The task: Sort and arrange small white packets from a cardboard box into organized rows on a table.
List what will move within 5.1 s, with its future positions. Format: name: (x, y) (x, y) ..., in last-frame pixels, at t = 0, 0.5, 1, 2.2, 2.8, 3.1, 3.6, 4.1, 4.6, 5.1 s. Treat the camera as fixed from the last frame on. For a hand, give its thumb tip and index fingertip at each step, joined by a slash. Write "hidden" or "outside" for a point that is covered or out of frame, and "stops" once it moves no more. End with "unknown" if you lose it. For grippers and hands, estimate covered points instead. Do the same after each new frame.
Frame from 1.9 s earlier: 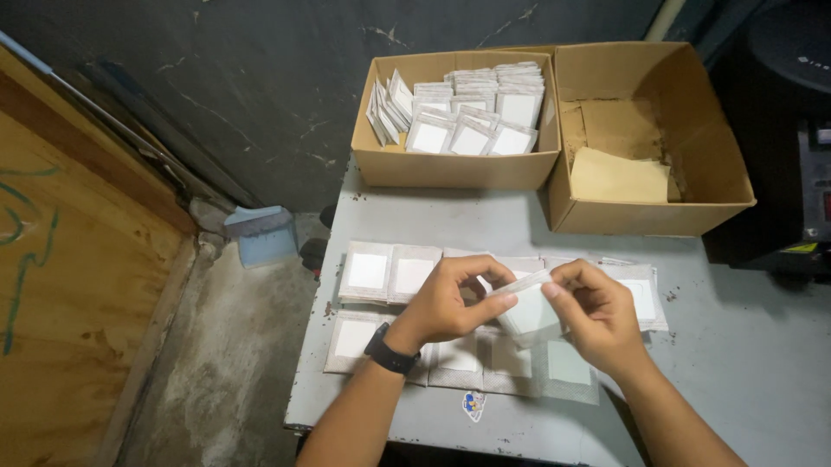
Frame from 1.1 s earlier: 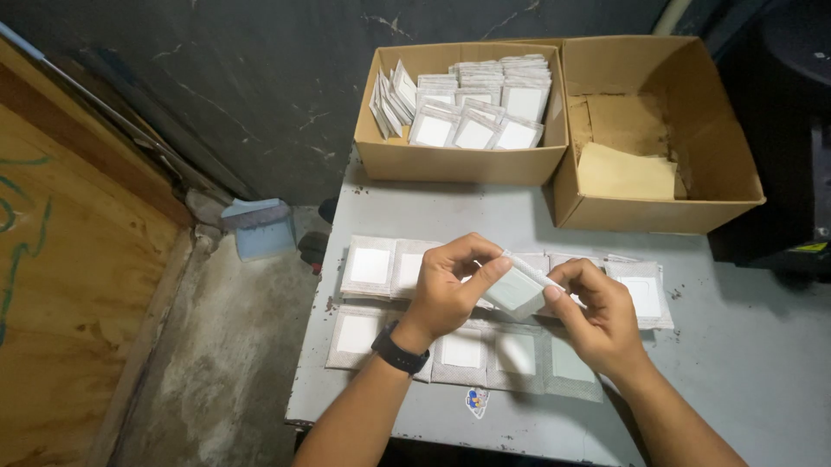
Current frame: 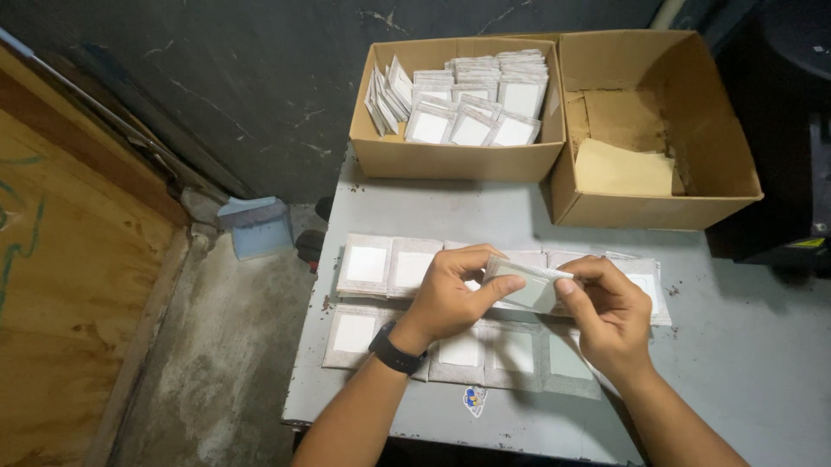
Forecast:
small white packet: (527, 285) (533, 294) (536, 295) (534, 293) (518, 272) (521, 269) (539, 276) (540, 288) (545, 294) (496, 229)
left hand: (522, 280)/(518, 281) (527, 292)/(529, 285) (528, 294)/(531, 286) (527, 291)/(531, 283) (515, 273)/(514, 260) (528, 291)/(521, 272) (541, 304)/(527, 301) (526, 289)/(517, 301) (529, 296)/(528, 302) (504, 245)/(502, 236)
right hand: (561, 283)/(555, 282) (563, 288)/(564, 285) (565, 284)/(570, 283) (569, 284)/(575, 286) (541, 288)/(541, 276) (549, 282)/(546, 280) (573, 274)/(568, 291) (571, 278)/(566, 293) (575, 276)/(570, 282) (553, 287)/(552, 269)

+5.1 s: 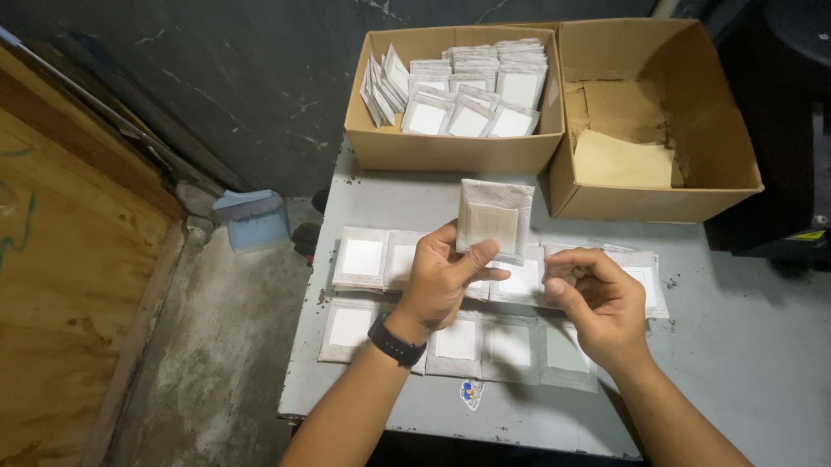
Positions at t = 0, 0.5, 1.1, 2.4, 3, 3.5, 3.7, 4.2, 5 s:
small white packet: (493, 222) (532, 264) (519, 275) (533, 275) (549, 282) (524, 290) (462, 290) (333, 331) (346, 340)
left hand: (502, 238)/(500, 228) (526, 277)/(524, 262) (514, 258)/(515, 255) (509, 261)/(508, 255) (522, 286)/(524, 276) (513, 288)/(520, 262) (448, 289)/(456, 267) (310, 349)/(328, 348) (304, 372)/(325, 352)
right hand: (551, 280)/(551, 262) (559, 273)/(559, 259) (548, 275)/(546, 278) (539, 282)/(539, 272) (553, 277)/(562, 268) (530, 295)/(531, 289) (522, 307)/(524, 294) (527, 291)/(533, 300) (528, 293)/(532, 300)

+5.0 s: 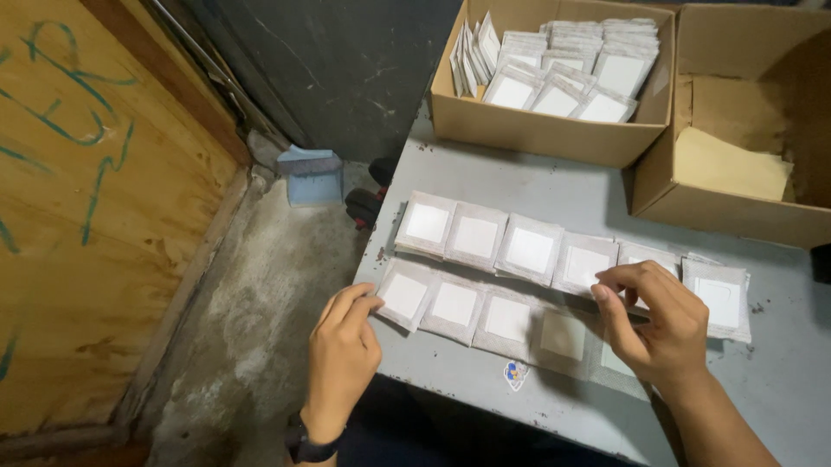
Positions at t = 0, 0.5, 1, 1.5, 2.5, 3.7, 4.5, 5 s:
small white packet: (556, 100) (556, 100) (556, 100) (556, 100) hidden (566, 272) (585, 272) (585, 273)
left hand: (358, 317)/(380, 302) (424, 299)/(408, 283) (430, 295)/(413, 279) (424, 282)/(413, 269) (567, 87)/(580, 94) (576, 285)/(561, 246) (573, 297)/(559, 257) (571, 299)/(567, 276)
right hand: (602, 281)/(605, 289) (598, 278)/(604, 284) (597, 277)/(600, 282) (599, 278)/(601, 281) (627, 272)/(631, 241) (599, 279)/(602, 267) (612, 285)/(610, 305) (620, 276)/(608, 284)

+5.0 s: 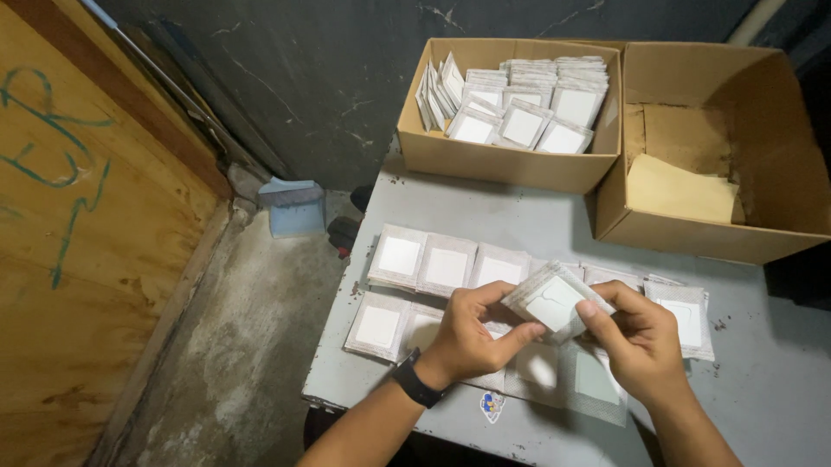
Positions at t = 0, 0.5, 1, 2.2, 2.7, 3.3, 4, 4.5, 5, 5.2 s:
small white packet: (556, 302) (544, 332) (558, 313) (572, 320) (562, 331) (532, 354) (427, 342) stops
left hand: (542, 330)/(537, 307) (525, 307)/(522, 320) (516, 299)/(513, 309) (540, 319)/(531, 324) (536, 313)/(511, 337) (503, 358)/(499, 366) (406, 356)/(418, 351) (407, 364)/(415, 370) (407, 373)/(414, 381) (406, 373)/(413, 381)
right hand: (588, 304)/(578, 313) (555, 331)/(571, 359) (559, 328)/(557, 340) (580, 310)/(586, 347) (603, 307)/(602, 353) (552, 355)/(563, 362) (539, 368)/(545, 374) (532, 366)/(541, 371) stops

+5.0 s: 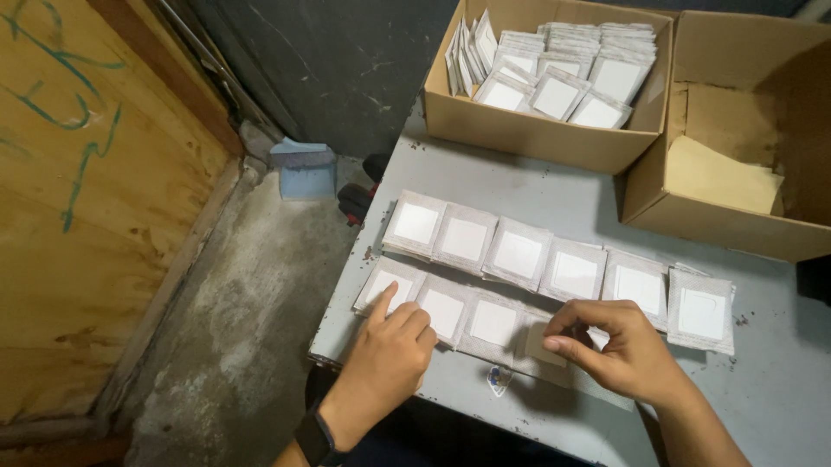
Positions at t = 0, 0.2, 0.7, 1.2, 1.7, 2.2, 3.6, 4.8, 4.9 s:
small white packet: (599, 113) (599, 113) (599, 113) (599, 113) (599, 113) (599, 113) (609, 76) (596, 250) (599, 244)
left hand: (416, 338)/(422, 347) (415, 338)/(421, 347) (514, 370)/(504, 336) (585, 363)/(612, 333) (636, 353)/(652, 310) (610, 331)/(616, 308) (505, 149)/(491, 169) (592, 275)/(594, 238) (592, 274)/(589, 245)
right hand: (545, 340)/(553, 346) (545, 340)/(552, 346) (564, 353)/(542, 363) (611, 389)/(650, 381) (660, 371)/(679, 366) (627, 351)/(668, 354) (644, 83)/(636, 80) (599, 272)/(597, 266) (608, 267)/(603, 264)

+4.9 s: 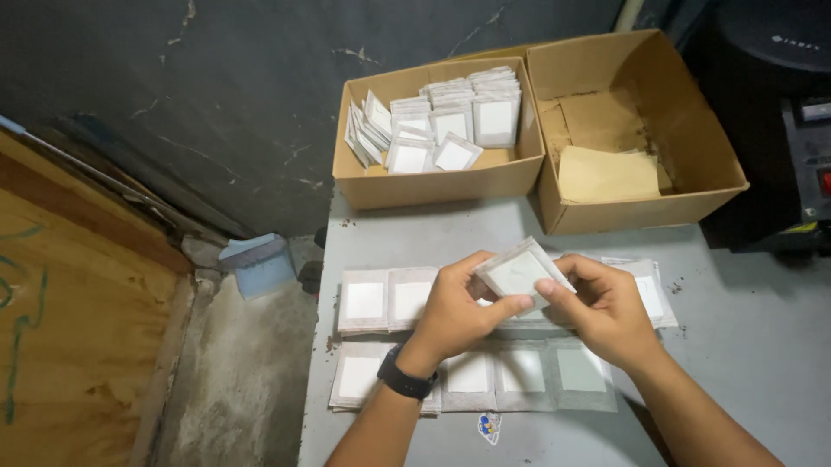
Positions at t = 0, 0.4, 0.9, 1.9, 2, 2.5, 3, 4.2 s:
small white packet: (523, 274) (513, 285) (512, 288) (505, 260) (505, 261) (513, 278) (507, 272) (508, 289)
left hand: (528, 303)/(518, 275) (512, 277)/(510, 276) (503, 273)/(504, 264) (515, 288)/(498, 273) (516, 292)/(497, 278) (525, 311)/(516, 280) (526, 294)/(512, 263) (501, 269)/(503, 267)

